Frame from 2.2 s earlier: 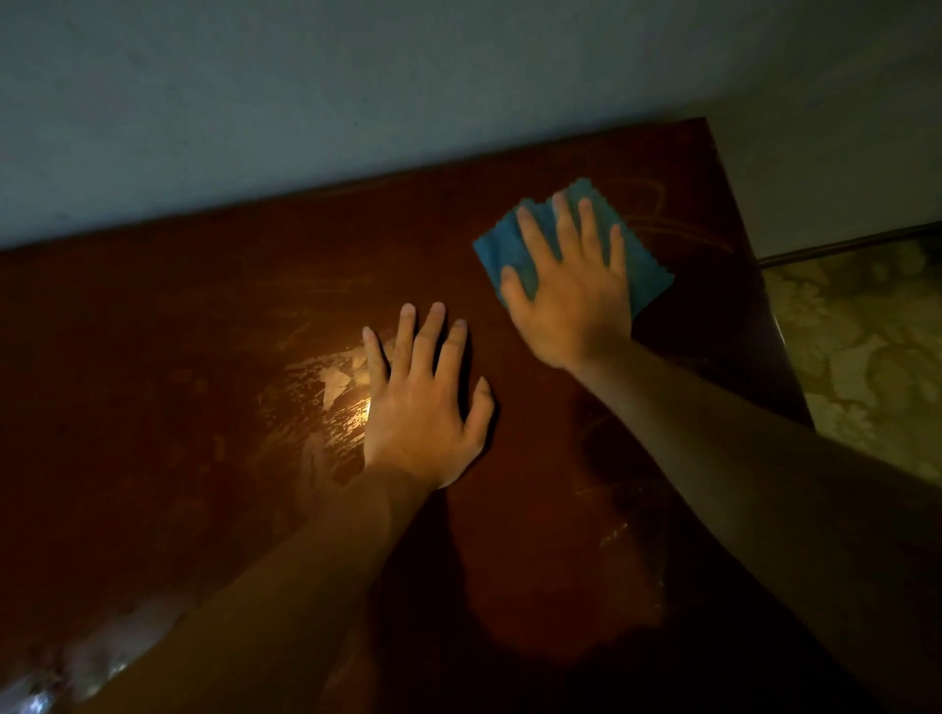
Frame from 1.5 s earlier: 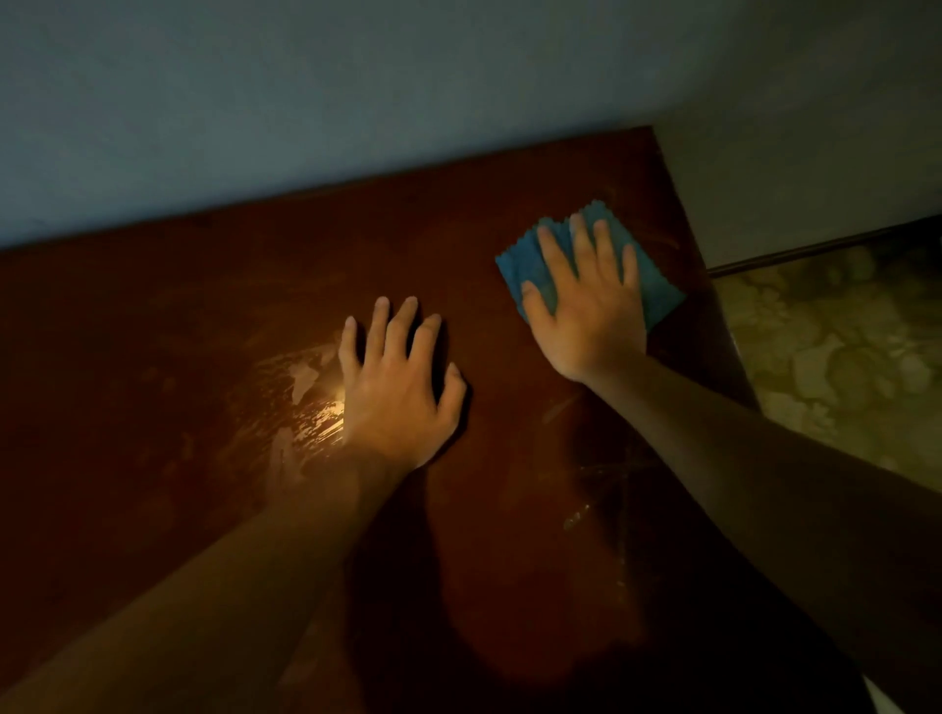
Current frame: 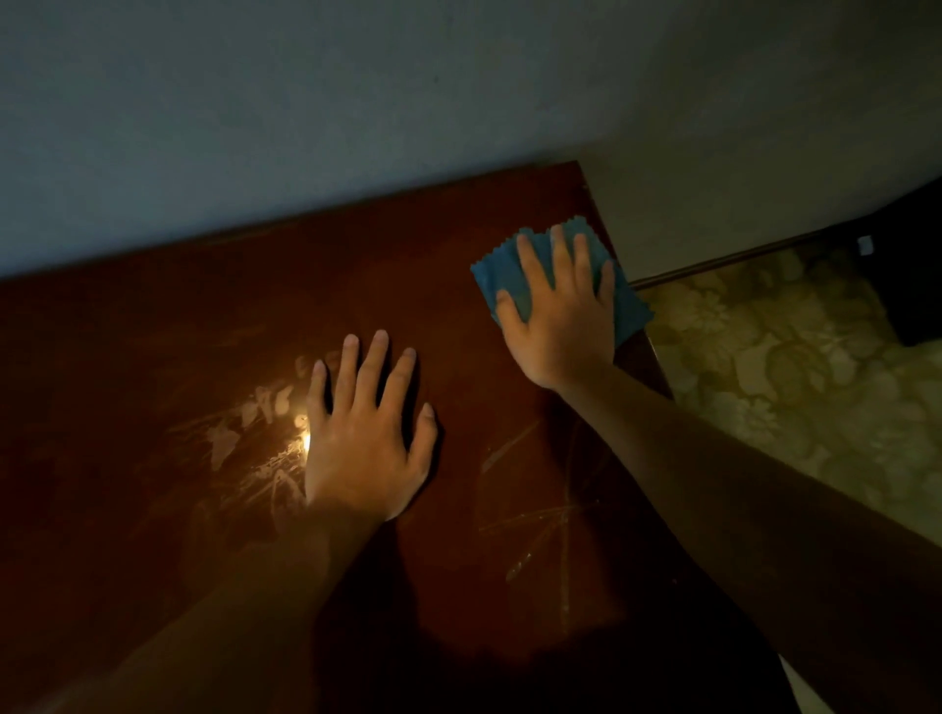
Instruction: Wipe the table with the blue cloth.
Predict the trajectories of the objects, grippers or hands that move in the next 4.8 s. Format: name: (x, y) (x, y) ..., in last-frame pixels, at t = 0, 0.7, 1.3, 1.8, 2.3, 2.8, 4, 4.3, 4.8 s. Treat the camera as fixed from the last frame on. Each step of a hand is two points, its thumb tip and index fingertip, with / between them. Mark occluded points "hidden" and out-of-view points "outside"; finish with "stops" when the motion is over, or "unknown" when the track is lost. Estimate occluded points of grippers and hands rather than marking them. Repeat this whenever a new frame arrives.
blue cloth: (559, 290) (436, 251) (591, 290) (486, 387) (499, 412) (620, 400) (641, 451) (623, 485) (524, 550)
left hand: (426, 403)/(401, 350) (427, 403)/(404, 349) (430, 404)/(403, 348) (417, 409)/(403, 354) (407, 528)/(398, 451) (411, 530)/(398, 461) stops
right hand: (506, 296)/(528, 243) (379, 267)/(393, 208) (539, 286)/(560, 237) (412, 405)/(440, 332) (441, 425)/(454, 359) (564, 390)/(596, 338) (585, 433)/(620, 381) (571, 455)/(624, 412) (462, 557)/(490, 491)

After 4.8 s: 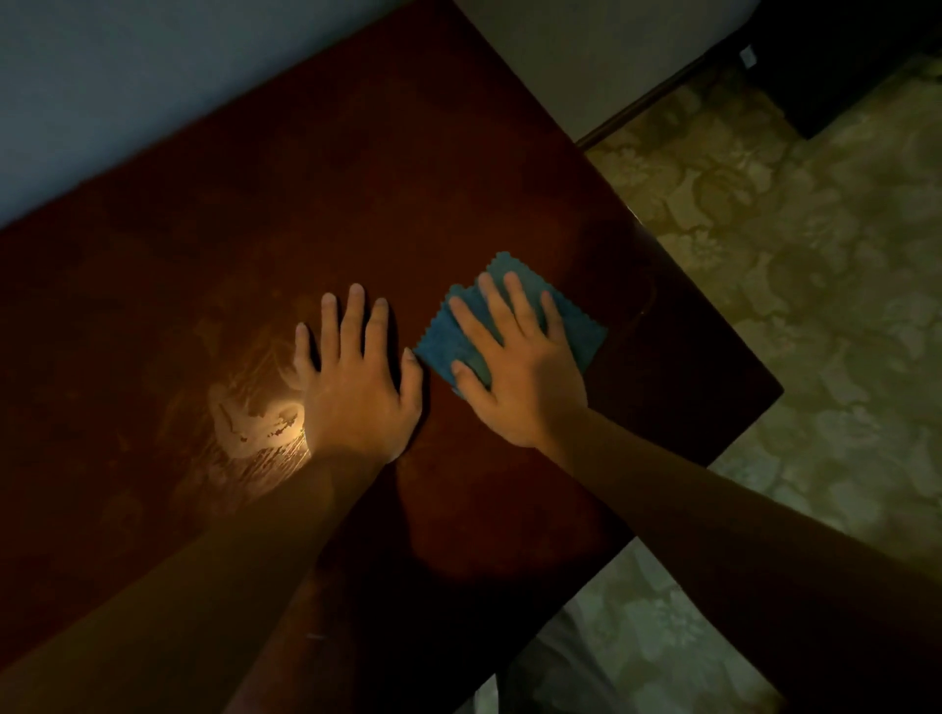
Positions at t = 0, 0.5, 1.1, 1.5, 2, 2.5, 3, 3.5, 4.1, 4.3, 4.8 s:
blue cloth: (509, 333) (597, 276) (592, 343) (570, 403) (665, 316) (624, 424) (676, 397) (716, 376) (600, 417) (550, 425) (332, 547)
left hand: (405, 346)/(373, 301) (478, 385)/(472, 336) (486, 395)/(477, 344) (485, 394)/(476, 343) (486, 397)/(477, 344) (486, 395)/(475, 345) (486, 396)/(475, 345) (486, 396)/(475, 344) (475, 398)/(468, 353) (451, 438)/(453, 400) (205, 649)/(203, 609)
right hand: (460, 357)/(464, 299) (546, 294)/(548, 238) (539, 352)/(556, 295) (526, 448)/(506, 386) (611, 328)/(621, 271) (568, 430)/(593, 370) (624, 427)/(621, 362) (671, 359)/(713, 316) (545, 418)/(568, 357) (495, 450)/(505, 381) (289, 615)/(273, 534)

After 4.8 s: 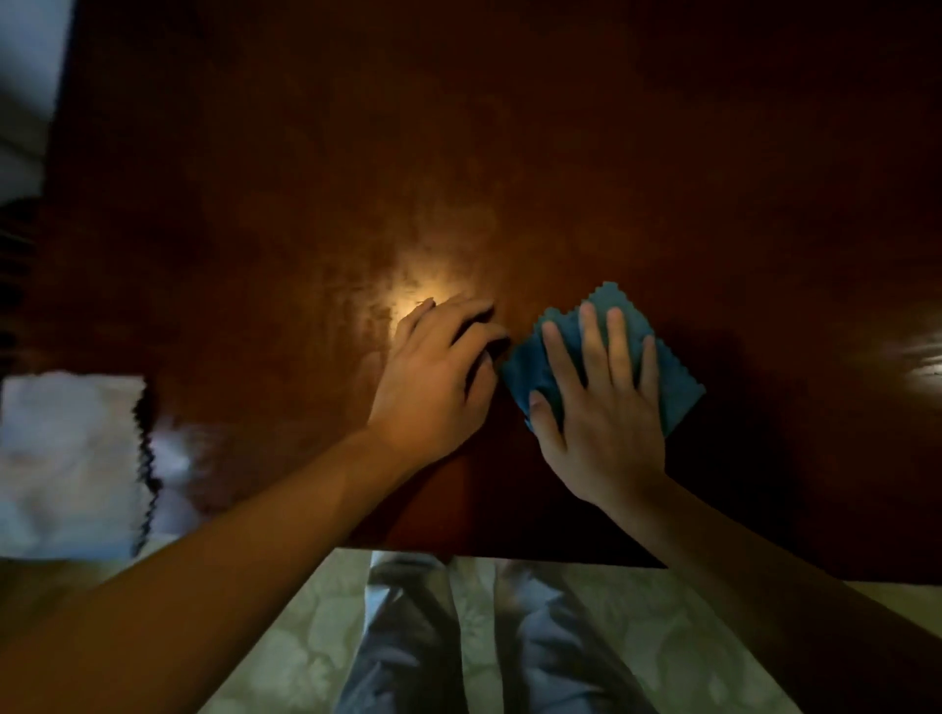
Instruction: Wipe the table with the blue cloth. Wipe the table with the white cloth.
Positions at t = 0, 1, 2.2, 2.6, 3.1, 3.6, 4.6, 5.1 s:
blue cloth: (601, 371) (229, 308) (82, 301) stops
white cloth: (71, 465) (71, 465) (71, 465) (83, 469) (218, 459) (135, 452) (224, 402) (216, 244)
left hand: (483, 358)/(496, 331) (91, 425)/(59, 378) (99, 429)/(59, 379) (106, 431)/(65, 380) (268, 417)/(217, 363) (30, 443)/(20, 407) (113, 329)/(101, 279) (112, 330)/(97, 279)
right hand: (536, 390)/(559, 326) (182, 354)/(172, 291) (36, 332)/(18, 276) (176, 373)/(162, 340) (257, 392)/(250, 363) (118, 488)/(119, 413) (185, 423)/(203, 348) (189, 269)/(206, 200)

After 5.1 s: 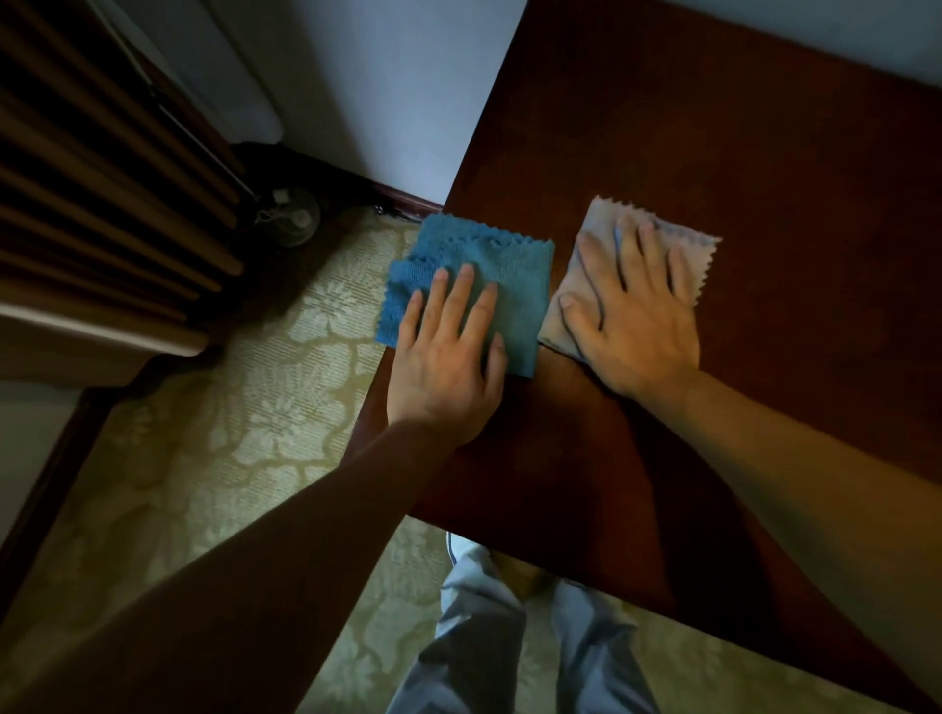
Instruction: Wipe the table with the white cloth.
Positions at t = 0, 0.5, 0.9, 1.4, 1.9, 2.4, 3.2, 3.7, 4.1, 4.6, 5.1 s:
white cloth: (630, 287) (604, 403) (631, 279) (643, 185) (642, 183) (605, 145) (524, 159) (557, 75) (571, 137) (593, 71) (593, 29)
left hand: (495, 335)/(483, 282) (496, 334)/(480, 282) (495, 336)/(481, 282) (498, 337)/(484, 283) (475, 232)/(438, 211) (474, 214)/(446, 230) (475, 219)/(448, 229) (471, 218)/(444, 233) (481, 200)/(459, 165) (507, 142)/(478, 114) (508, 146)/(476, 120)
right hand: (571, 296)/(592, 235) (552, 422)/(558, 348) (580, 288)/(593, 227) (589, 183)/(618, 127) (583, 188)/(609, 136) (545, 160)/(572, 101) (475, 185)/(478, 123) (505, 96)/(515, 41) (528, 165)/(519, 112) (544, 86)/(554, 39) (538, 45)/outside

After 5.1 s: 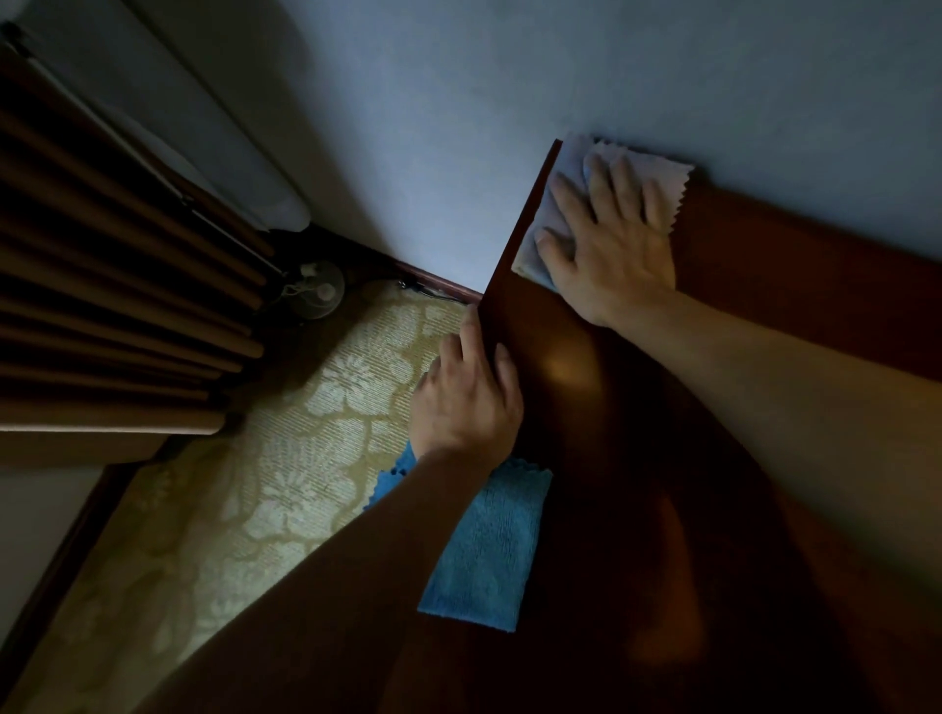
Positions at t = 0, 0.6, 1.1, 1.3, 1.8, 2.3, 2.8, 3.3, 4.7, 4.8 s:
white cloth: (603, 219) (549, 263) (599, 231) (694, 259) (770, 283) (603, 284) (727, 360) (694, 396) (665, 582) (626, 643)
left hand: (502, 347)/(471, 309) (505, 346)/(474, 316) (503, 345)/(472, 311) (502, 345)/(472, 308) (501, 343)/(468, 310) (501, 346)/(469, 311) (502, 343)/(470, 308) (502, 345)/(471, 313) (492, 539)/(472, 479) (498, 551)/(473, 482)
right hand: (541, 232)/(564, 171) (494, 283)/(504, 221) (546, 241)/(563, 180) (643, 259)/(658, 204) (708, 271)/(746, 218) (541, 288)/(574, 231) (665, 360)/(693, 302) (628, 386)/(663, 325) (595, 602)/(605, 516) (561, 669)/(564, 576)

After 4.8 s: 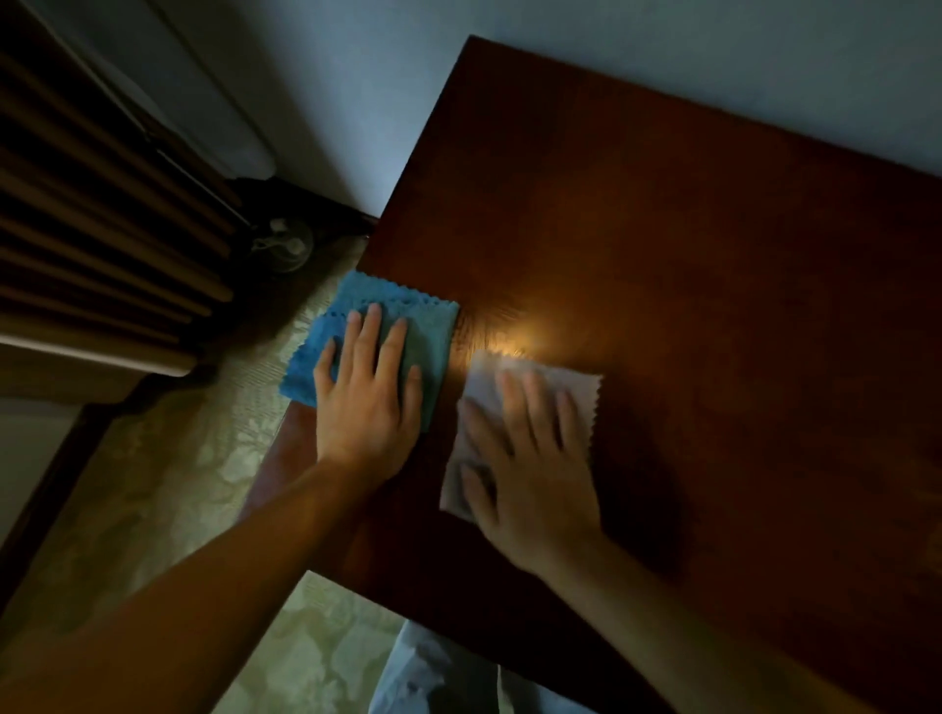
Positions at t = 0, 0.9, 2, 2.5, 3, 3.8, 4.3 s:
white cloth: (521, 442) (487, 504) (665, 413) (620, 534) (696, 315) (660, 319) (690, 214)
left hand: (413, 368)/(395, 321) (421, 361)/(401, 315) (554, 387)/(552, 339) (552, 386)/(555, 340) (576, 306)/(571, 255) stops
right hand: (465, 461)/(472, 395) (431, 530)/(440, 453) (600, 421)/(624, 361) (555, 535)/(580, 466) (638, 312)/(669, 262) (601, 331)/(628, 267) (631, 224)/(661, 170)

